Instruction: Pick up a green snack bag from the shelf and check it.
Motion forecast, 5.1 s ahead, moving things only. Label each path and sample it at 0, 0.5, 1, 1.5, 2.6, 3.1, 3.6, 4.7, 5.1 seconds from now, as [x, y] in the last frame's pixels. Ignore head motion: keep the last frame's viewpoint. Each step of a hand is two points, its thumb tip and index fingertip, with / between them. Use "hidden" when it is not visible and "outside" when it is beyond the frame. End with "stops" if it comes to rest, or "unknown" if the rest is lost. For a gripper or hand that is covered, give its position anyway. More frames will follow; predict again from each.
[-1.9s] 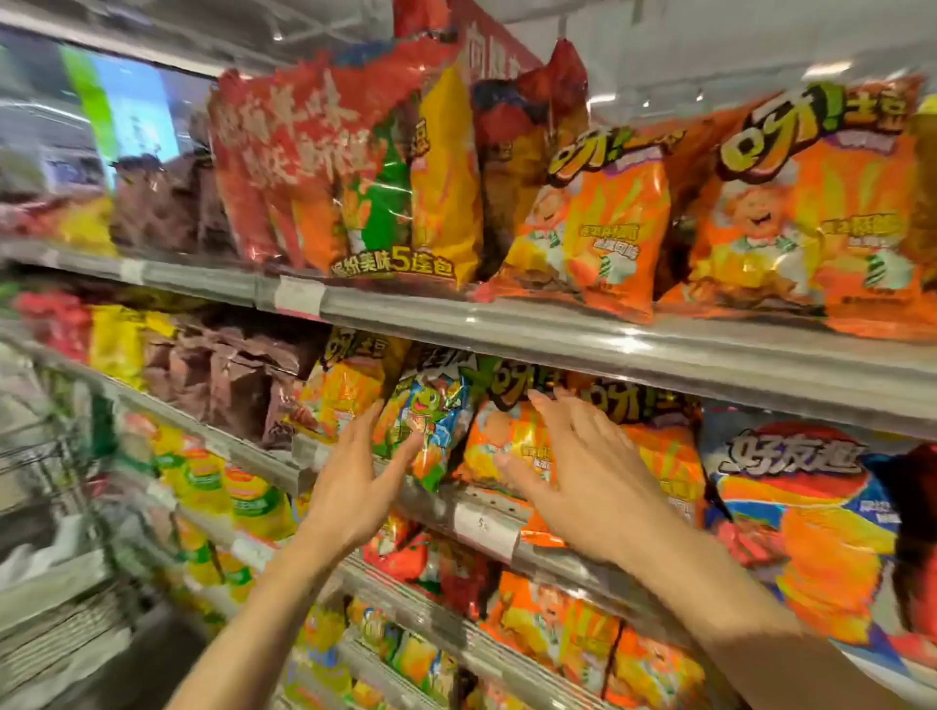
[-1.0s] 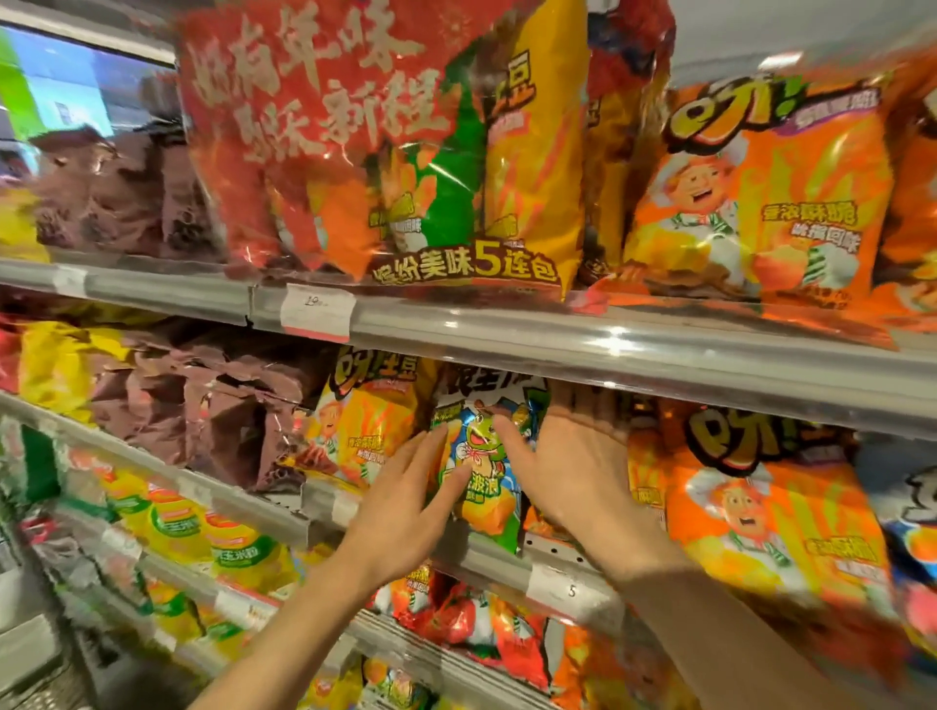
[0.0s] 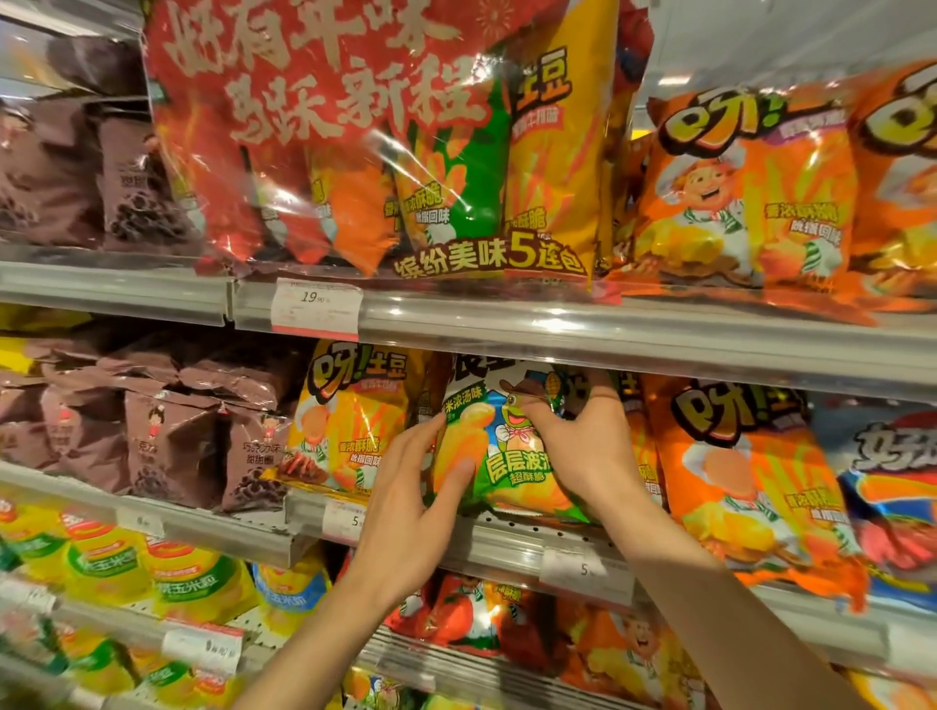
green and white turtle snack bag: [505, 439] [523, 470] [536, 535] [629, 577] outside hidden hidden hidden hidden
left hand: [469, 459]/[446, 411] [502, 459]/[472, 424] [501, 558]/[485, 459] [608, 622]/[568, 495] unknown
right hand: [522, 397]/[559, 395] [542, 430]/[593, 384] [609, 439]/[677, 383] [710, 523]/[755, 459] outside unknown

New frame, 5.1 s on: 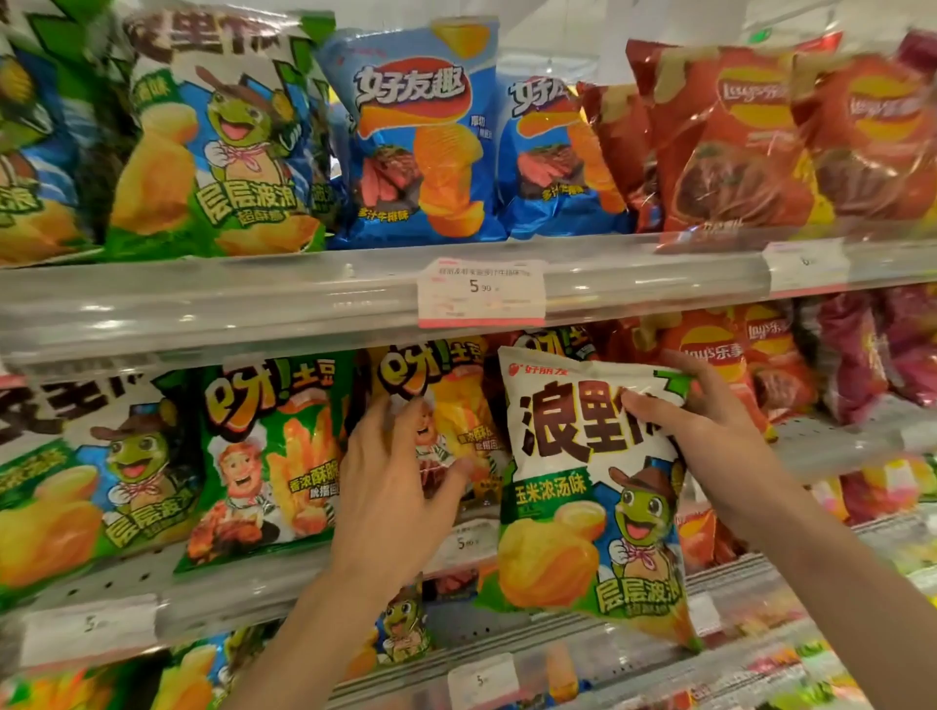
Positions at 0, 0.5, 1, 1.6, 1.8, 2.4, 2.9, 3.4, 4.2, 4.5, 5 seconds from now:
green and white turtle snack bag: [593, 495] [594, 487] [602, 485] [607, 498] [614, 493] [571, 461] [494, 434] [461, 414] [441, 421] [445, 422] [450, 413]
yellow potato stick bag: [439, 420] [439, 421] [434, 422] [444, 427] [454, 426] [392, 454] [273, 470] [196, 469] [177, 474] [159, 485] [124, 507]
left hand: [465, 454]/[419, 396] [480, 431]/[413, 366] [467, 421]/[404, 353] [474, 431]/[412, 354] [481, 428]/[417, 352] [414, 460]/[353, 348] [277, 483]/[204, 371] [174, 492]/[93, 377] [133, 507]/[55, 398] [128, 520]/[40, 406] [89, 572]/outside
right hand: [624, 398]/[654, 352] [624, 395]/[652, 348] [632, 391]/[659, 345] [642, 402]/[673, 360] [655, 397]/[688, 357] [601, 364]/[629, 329] [497, 335]/[515, 301] [477, 345]/[477, 343] [398, 381]/[426, 345] [354, 466]/[386, 398] [229, 481]/[263, 404]

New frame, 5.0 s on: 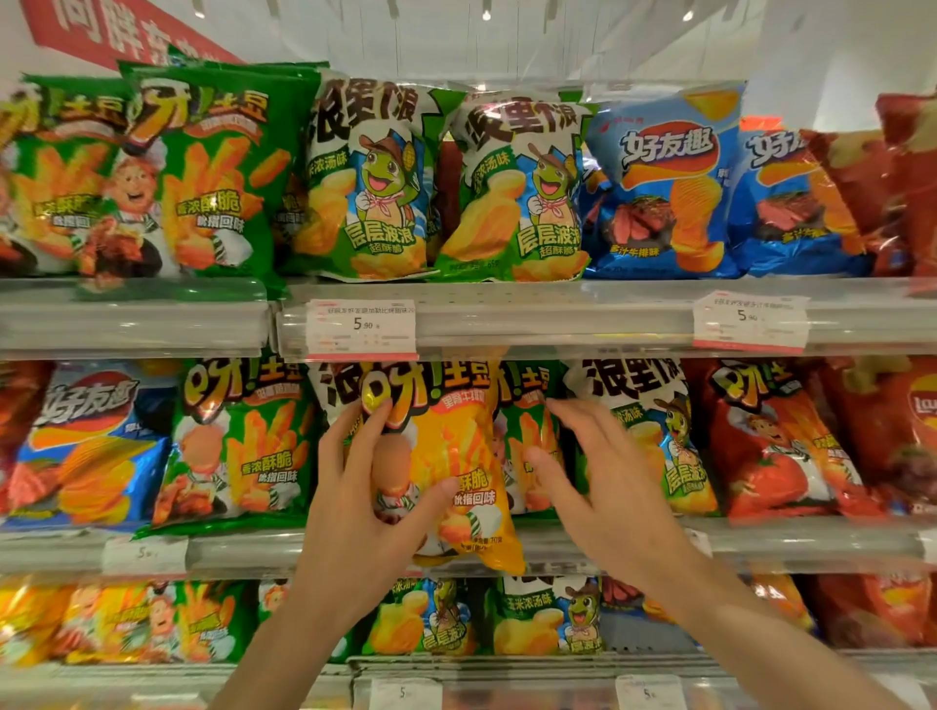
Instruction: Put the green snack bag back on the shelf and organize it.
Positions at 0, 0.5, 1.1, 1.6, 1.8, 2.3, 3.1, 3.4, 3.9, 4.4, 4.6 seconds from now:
yellow potato stick bag: [436, 458] [443, 480] [410, 542] [176, 552] [50, 544] outside [100, 497] [92, 493] [80, 493] stops
green and white turtle snack bag: [337, 398] [337, 398] [337, 398] [337, 398] [337, 398] [337, 398] [382, 431] [384, 431] [392, 433] [385, 433] [379, 436]
left hand: [455, 494]/[401, 397] [450, 520]/[392, 412] [389, 499]/[380, 465] [146, 521]/[161, 484] outside/[41, 473] outside [63, 467]/[90, 431] [55, 464]/[81, 430] [37, 462]/[68, 427] [41, 462]/[66, 430] [47, 461]/[62, 428]
right hand: [534, 448]/[544, 395] [469, 436]/[472, 424] [444, 505]/[456, 476] [213, 521]/[257, 488] [91, 514]/[146, 479] [73, 452]/[140, 399] [311, 423]/[395, 359] [343, 414]/[397, 361] [354, 397]/[391, 356] [350, 394]/[377, 361] [337, 395]/[367, 363]

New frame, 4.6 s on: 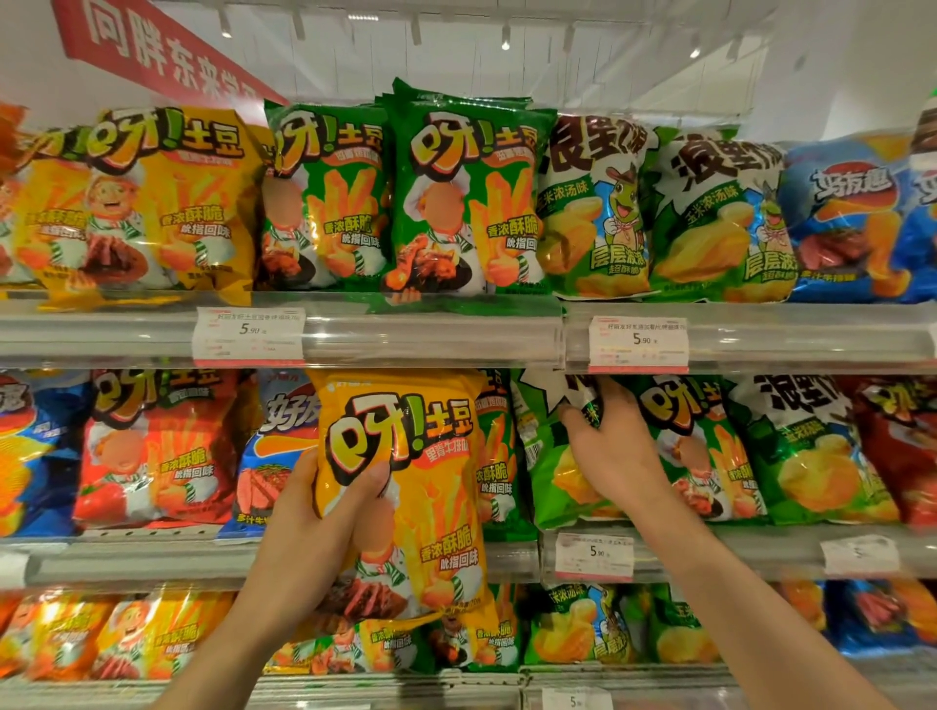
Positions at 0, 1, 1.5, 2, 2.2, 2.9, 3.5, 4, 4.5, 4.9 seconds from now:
yellow potato stick bag: [400, 495] [443, 505] [604, 487] [626, 454] [625, 452] [595, 451] [577, 449] stops
green and white turtle snack bag: [574, 447] [621, 477] [774, 490] [825, 488] [819, 485] [833, 487] [835, 487] [853, 486] [908, 488] [921, 489]
left hand: [378, 465]/[366, 434] [413, 471]/[402, 444] [577, 451]/[533, 415] [593, 397]/[545, 370] [588, 406]/[554, 367] [643, 484]/[605, 416] [618, 486]/[592, 420] [690, 497]/[651, 441] [736, 451]/[641, 398] [724, 445]/[645, 390]
right hand: [562, 406]/[575, 376] [603, 423]/[638, 369] [752, 458]/[792, 397] [792, 468]/[825, 412] [790, 468]/[821, 410] [792, 471]/[824, 416] [792, 474]/[824, 417] [805, 474]/[841, 418] [858, 481]/[893, 433] [864, 476]/[900, 424]

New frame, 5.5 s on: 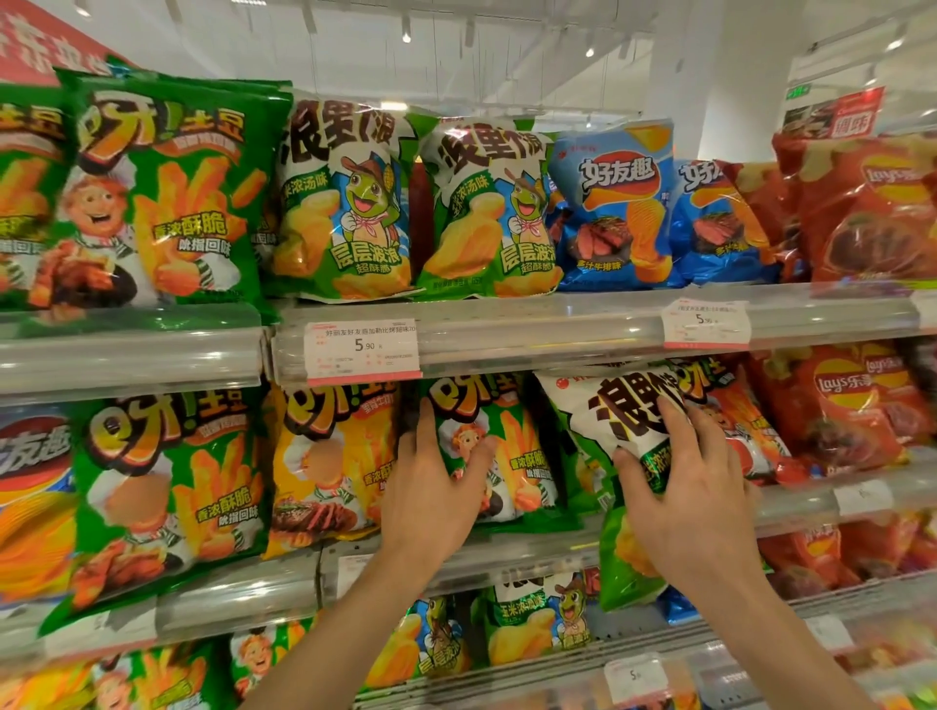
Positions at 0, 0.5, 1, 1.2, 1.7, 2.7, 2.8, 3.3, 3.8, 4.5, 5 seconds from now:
green and white turtle snack bag: [630, 476] [610, 478] [553, 479] [498, 474] [447, 453] [371, 462] [331, 474] [331, 474] hidden hidden hidden
green potato stick bag: [490, 451] [497, 491] [420, 493] [364, 498] [314, 488] [294, 501] [290, 502] [265, 565] [35, 692] outside outside
left hand: [491, 436]/[426, 390] [481, 487]/[426, 408] [396, 498]/[340, 410] [330, 508]/[267, 421] [269, 503]/[186, 421] [227, 527]/[153, 436] [218, 532]/[153, 437] [122, 653]/[66, 514] outside unknown
right hand: [621, 452]/[663, 399] [606, 447]/[652, 399] [562, 441]/[609, 392] [503, 431]/[550, 383] [434, 420]/[489, 389] [405, 454]/[449, 403] [378, 461]/[425, 413] [217, 587]/[299, 481] outside/[81, 613] unknown

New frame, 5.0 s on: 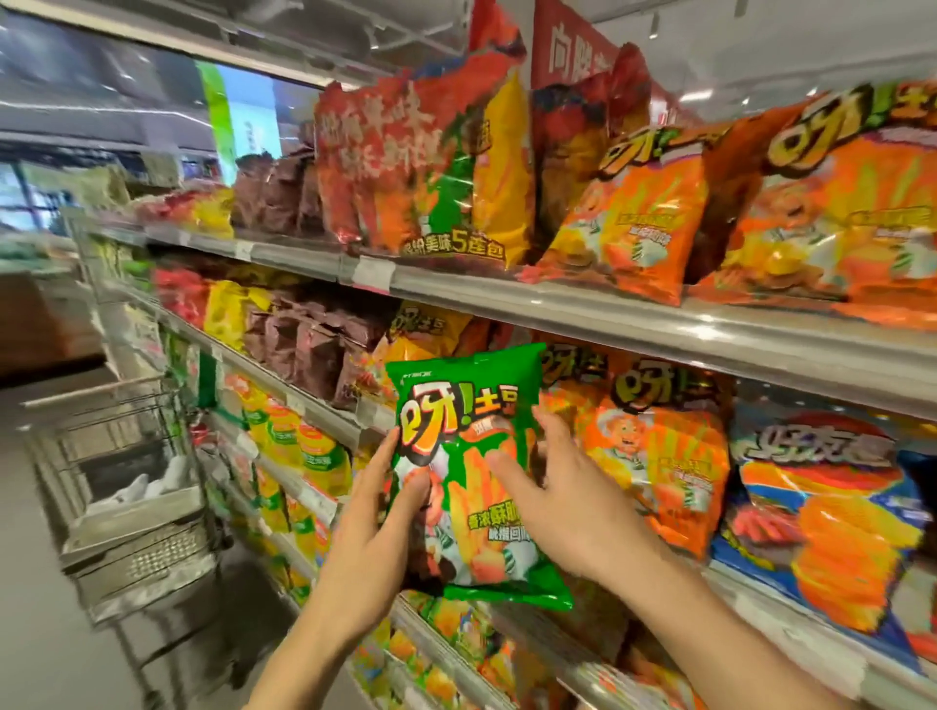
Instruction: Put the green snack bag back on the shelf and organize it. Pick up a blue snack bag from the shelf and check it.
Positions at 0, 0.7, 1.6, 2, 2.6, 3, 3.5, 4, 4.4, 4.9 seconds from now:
green potato stick bag: [473, 471] [458, 384] [469, 378] [461, 376] [449, 375] stops
blue potato chip bag: [813, 520] [813, 520] [813, 520] [813, 520] [813, 520] [789, 496] [778, 493] [804, 501] [827, 506] [813, 529]
left hand: [427, 472]/[399, 418] [429, 349]/[419, 324] [464, 392]/[465, 352] [458, 387]/[458, 348] [574, 452]/[587, 411] [721, 494]/[715, 438] [717, 481]/[697, 424] [714, 481]/[697, 431] [738, 491]/[722, 452] [811, 523]/[776, 448]
right hand: [490, 446]/[531, 396] [477, 345]/[491, 363] [503, 400]/[540, 372] [491, 393]/[520, 359] [667, 469]/[687, 445] [816, 484]/[909, 478] [782, 467]/[881, 458] [815, 455]/[903, 446] [845, 454]/outside [831, 477]/[925, 461]

